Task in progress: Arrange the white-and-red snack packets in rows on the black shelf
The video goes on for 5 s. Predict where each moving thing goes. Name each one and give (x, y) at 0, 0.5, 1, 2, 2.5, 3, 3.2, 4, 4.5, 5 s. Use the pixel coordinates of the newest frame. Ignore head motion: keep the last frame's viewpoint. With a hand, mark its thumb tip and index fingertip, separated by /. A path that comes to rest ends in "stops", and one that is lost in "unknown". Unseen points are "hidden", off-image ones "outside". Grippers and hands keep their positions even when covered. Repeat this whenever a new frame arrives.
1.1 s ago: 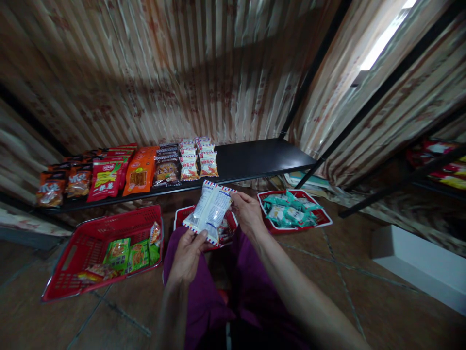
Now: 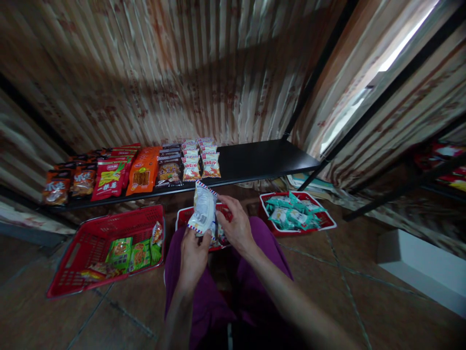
white-and-red snack packet: (204, 209) (205, 205) (208, 205) (209, 207) (212, 205) (212, 212) (215, 215) (222, 190) (215, 172) (210, 177)
left hand: (212, 230)/(207, 222) (209, 235)/(212, 237) (212, 236)/(220, 234) (204, 226)/(201, 222) (209, 227)/(205, 222) (209, 224)/(204, 218) (210, 224)/(205, 219) (218, 199)/(214, 197) (212, 182)/(208, 177) (207, 189)/(201, 183)
right hand: (220, 212)/(216, 197) (215, 212)/(213, 202) (219, 216)/(216, 205) (218, 215)/(219, 209) (224, 210)/(220, 208) (224, 216)/(220, 213) (225, 216)/(221, 213) (232, 195)/(226, 192) (221, 174)/(219, 174) (216, 177)/(212, 176)

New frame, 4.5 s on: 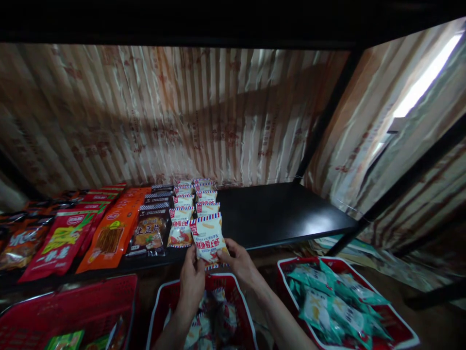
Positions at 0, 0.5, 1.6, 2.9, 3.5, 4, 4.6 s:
white-and-red snack packet: (209, 240) (201, 246) (235, 237) (237, 245) (250, 247) (259, 231) (257, 233)
left hand: (203, 258)/(199, 244) (197, 266)/(189, 252) (229, 271)/(224, 253) (237, 280)/(232, 263) (251, 277)/(242, 261) (254, 247)/(245, 242) (254, 250)/(247, 245)
right hand: (218, 251)/(215, 246) (209, 252)/(205, 247) (246, 241)/(241, 235) (247, 243)/(242, 238) (266, 251)/(256, 248) (272, 237)/(263, 236) (270, 241)/(262, 236)

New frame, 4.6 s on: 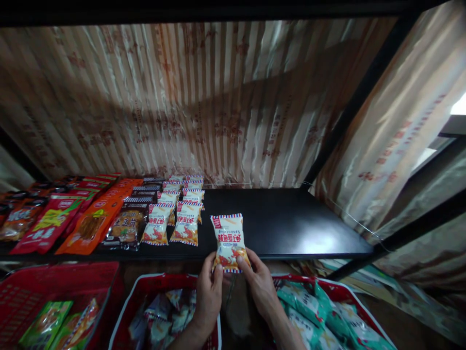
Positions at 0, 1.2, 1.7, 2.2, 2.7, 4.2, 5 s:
white-and-red snack packet: (230, 242) (214, 233) (189, 230) (187, 228) (187, 228) (189, 224) (187, 223)
left hand: (220, 261)/(218, 253) (203, 259)/(199, 241) (178, 251)/(173, 234) (179, 251)/(173, 234) (180, 250)/(174, 232) (182, 242)/(176, 227) (180, 241)/(177, 226)
right hand: (239, 255)/(235, 247) (219, 248)/(221, 240) (195, 243)/(196, 236) (195, 238)/(195, 234) (194, 238)/(194, 232) (196, 236)/(201, 220) (193, 239)/(198, 219)

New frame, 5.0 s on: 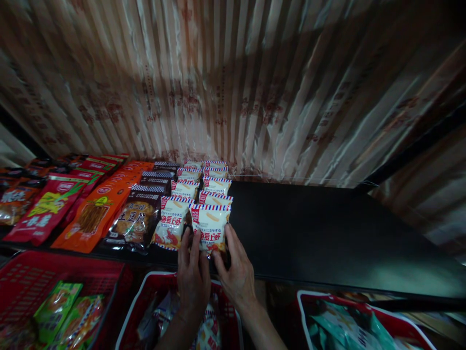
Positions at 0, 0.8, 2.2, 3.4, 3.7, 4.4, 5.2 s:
left hand: (201, 253)/(198, 232) (204, 261)/(207, 241) (210, 256)/(205, 233) (209, 250)/(205, 228) (208, 251)/(208, 230) (207, 253)/(207, 232) (172, 253)/(165, 232)
right hand: (219, 251)/(227, 226) (223, 253)/(225, 230) (225, 187)/(226, 182) (222, 186)/(221, 184) (229, 184)/(231, 178) (204, 198)/(203, 183) (173, 225)/(166, 212)

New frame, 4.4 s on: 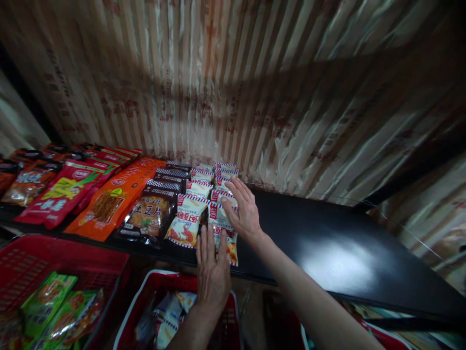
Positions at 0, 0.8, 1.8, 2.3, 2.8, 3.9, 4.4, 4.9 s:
white-and-red snack packet: hidden hidden hidden (203, 319) outside hidden hidden hidden
left hand: (220, 253)/(224, 232) (189, 249)/(184, 228) (197, 315)/(207, 309) (194, 312)/(202, 309) outside unknown
right hand: (225, 199)/(225, 185) (195, 221)/(189, 209) (236, 340)/(223, 323) (248, 340)/(234, 325) unknown

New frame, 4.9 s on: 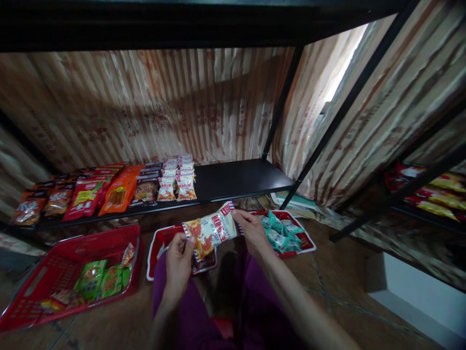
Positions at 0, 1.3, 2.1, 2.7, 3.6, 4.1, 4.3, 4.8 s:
white-and-red snack packet: (211, 230) (216, 248) (217, 252) (195, 230) (204, 230) (205, 238) (205, 241) (204, 242)
left hand: (196, 238)/(193, 241) (201, 234)/(202, 232) (202, 233)/(202, 236) (178, 227)/(178, 230) (198, 227)/(194, 221) (187, 222)/(185, 220) (186, 222)/(186, 222) (186, 226)/(184, 228)
right hand: (231, 212)/(228, 213) (208, 219)/(207, 227) (209, 215)/(207, 215) (218, 245)/(214, 247) (208, 249)/(209, 240) (215, 259)/(215, 251) (216, 263)/(217, 257) (228, 245)/(232, 249)

